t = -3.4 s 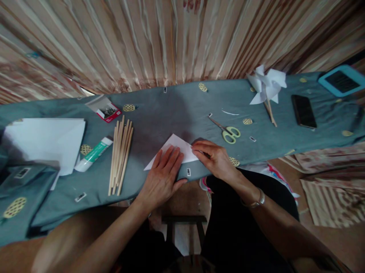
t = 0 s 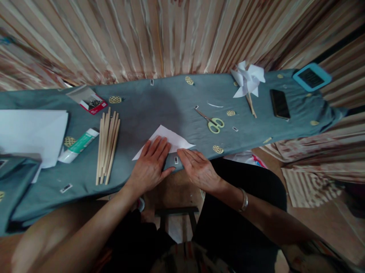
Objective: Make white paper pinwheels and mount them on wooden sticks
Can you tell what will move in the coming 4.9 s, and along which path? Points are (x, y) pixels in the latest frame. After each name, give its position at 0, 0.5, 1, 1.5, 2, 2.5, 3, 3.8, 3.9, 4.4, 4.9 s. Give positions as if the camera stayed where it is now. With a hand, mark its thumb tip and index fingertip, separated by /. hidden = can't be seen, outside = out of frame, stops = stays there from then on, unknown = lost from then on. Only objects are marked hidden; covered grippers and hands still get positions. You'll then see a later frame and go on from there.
white square sheet of paper: (164, 141) (164, 142) (163, 141) (164, 144) (163, 144) (163, 141) (159, 143) (156, 132) (154, 124) (148, 119) (155, 126)
left hand: (175, 168)/(170, 145) (175, 168)/(171, 145) (173, 172)/(172, 151) (160, 173)/(160, 157) (139, 179)/(137, 163) (150, 153)/(140, 134) (139, 130)/(134, 119) (132, 122)/(140, 121) (137, 124)/(144, 124) (143, 127)/(140, 124) (146, 129)/(143, 125)
right hand: (185, 163)/(176, 151) (190, 156)/(182, 142) (178, 164)/(167, 151) (179, 164)/(169, 151) (178, 164)/(170, 152) (184, 134)/(184, 117) (176, 129)/(171, 114) (170, 128)/(165, 126) (173, 127)/(169, 126) (177, 124)/(175, 119) (160, 128)/(165, 124)

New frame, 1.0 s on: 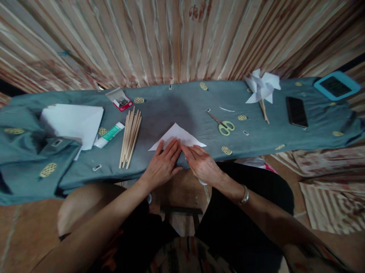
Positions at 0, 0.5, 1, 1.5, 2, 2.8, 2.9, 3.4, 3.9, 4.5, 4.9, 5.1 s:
white square sheet of paper: (176, 137) (177, 139) (176, 140) (176, 137) (172, 138) (172, 128) (171, 120) (165, 117) (171, 123) (159, 115) (164, 119) (158, 113)
scissors with light green handles: (221, 124) (221, 124) (221, 124) (221, 124) (221, 124) (221, 124) (221, 124) (221, 124) (221, 124) (220, 124) (220, 125) (209, 124)
left hand: (182, 165)/(183, 147) (171, 166)/(172, 151) (153, 168)/(153, 154) (165, 146)/(158, 129) (157, 125)/(153, 116) (153, 118)/(158, 118) (157, 119)/(161, 121) (161, 123)/(158, 120) (163, 125)/(161, 122) (151, 121)/(149, 119) (153, 122)/(152, 116) (147, 116)/(145, 111)
right hand: (188, 159)/(179, 146) (189, 159)/(180, 146) (188, 159)/(181, 148) (196, 132)/(197, 118) (189, 128)/(185, 114) (184, 125)/(180, 122) (187, 124)/(184, 123) (191, 122)/(189, 117) (175, 125)/(179, 122) (223, 127)/(223, 123) (223, 131)/(223, 126) (210, 130)/(210, 125)

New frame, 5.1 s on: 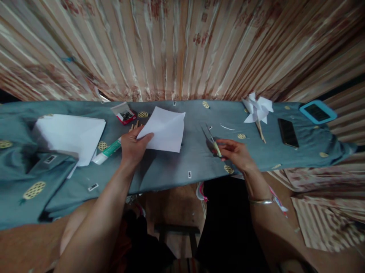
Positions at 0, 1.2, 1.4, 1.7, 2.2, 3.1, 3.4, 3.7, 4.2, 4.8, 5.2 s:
white square sheet of paper: (164, 130) (158, 123) (159, 123) (160, 124) (159, 124) (160, 125) (159, 125) (159, 125) (158, 124) (160, 126) (163, 128)
scissors with light green handles: (213, 143) (185, 158) stops
right hand: (214, 149)/(213, 143) (187, 170)/(178, 164) (187, 169)/(178, 163) (187, 171)/(178, 164) (186, 171)/(178, 163) (186, 172)/(178, 164) (185, 171)/(177, 165) (184, 172)/(177, 165) (183, 170)/(177, 164) stops

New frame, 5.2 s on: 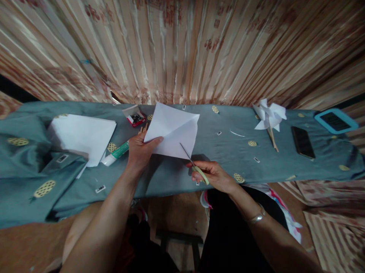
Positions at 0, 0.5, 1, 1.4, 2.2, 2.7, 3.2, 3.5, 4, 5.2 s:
white square sheet of paper: (173, 131) (175, 133) (175, 133) (176, 133) (178, 136) (178, 135) (179, 135) (179, 136) (167, 132) (193, 129)
scissors with light green handles: (193, 165) (193, 163) (194, 163) (195, 164) (195, 164) (194, 164) (194, 163) (194, 163) (201, 165) (226, 129)
left hand: (163, 138)/(160, 135) (166, 141)/(163, 136) (166, 141)/(163, 136) (168, 141)/(164, 136) (170, 143)/(166, 137) (170, 143)/(166, 137) (170, 143)/(167, 137) (170, 142)/(167, 137) (160, 140)/(157, 135) (178, 145)/(179, 140)
right hand: (192, 175)/(186, 169) (190, 175)/(187, 161) (191, 175)/(188, 160) (191, 175)/(187, 161) (190, 174)/(188, 161) (189, 174)/(187, 162) (189, 175)/(187, 163) (189, 174)/(187, 161) (202, 178)/(194, 162) (208, 136)/(214, 126)

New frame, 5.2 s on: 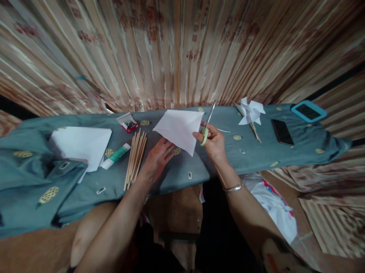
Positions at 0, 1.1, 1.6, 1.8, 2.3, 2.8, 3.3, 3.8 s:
white square sheet of paper: (180, 129) (149, 128) stops
scissors with light green handles: (207, 126) (179, 162) stops
left hand: (166, 143)/(168, 139) (155, 137)/(145, 128) (156, 138)/(145, 130) (156, 138)/(146, 131) (156, 139)/(145, 132) (154, 139)/(144, 133) (154, 139)/(144, 131) (153, 139)/(143, 130)
right hand: (192, 133)/(198, 125) (174, 174)/(173, 170) (173, 173)/(173, 171) (172, 174)/(173, 170) (172, 175)/(174, 171) stops

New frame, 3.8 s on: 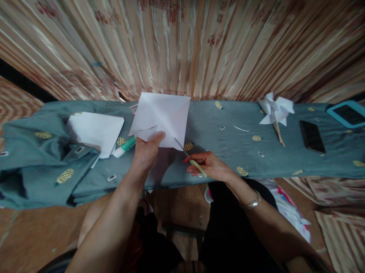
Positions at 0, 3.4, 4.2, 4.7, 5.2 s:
white square sheet of paper: (162, 119) hidden hidden (178, 128) (182, 136)
right hand: (184, 174)/(184, 166) (184, 168)/(185, 165) (185, 168)/(185, 164) (185, 168)/(187, 166) (191, 175)/(191, 170)

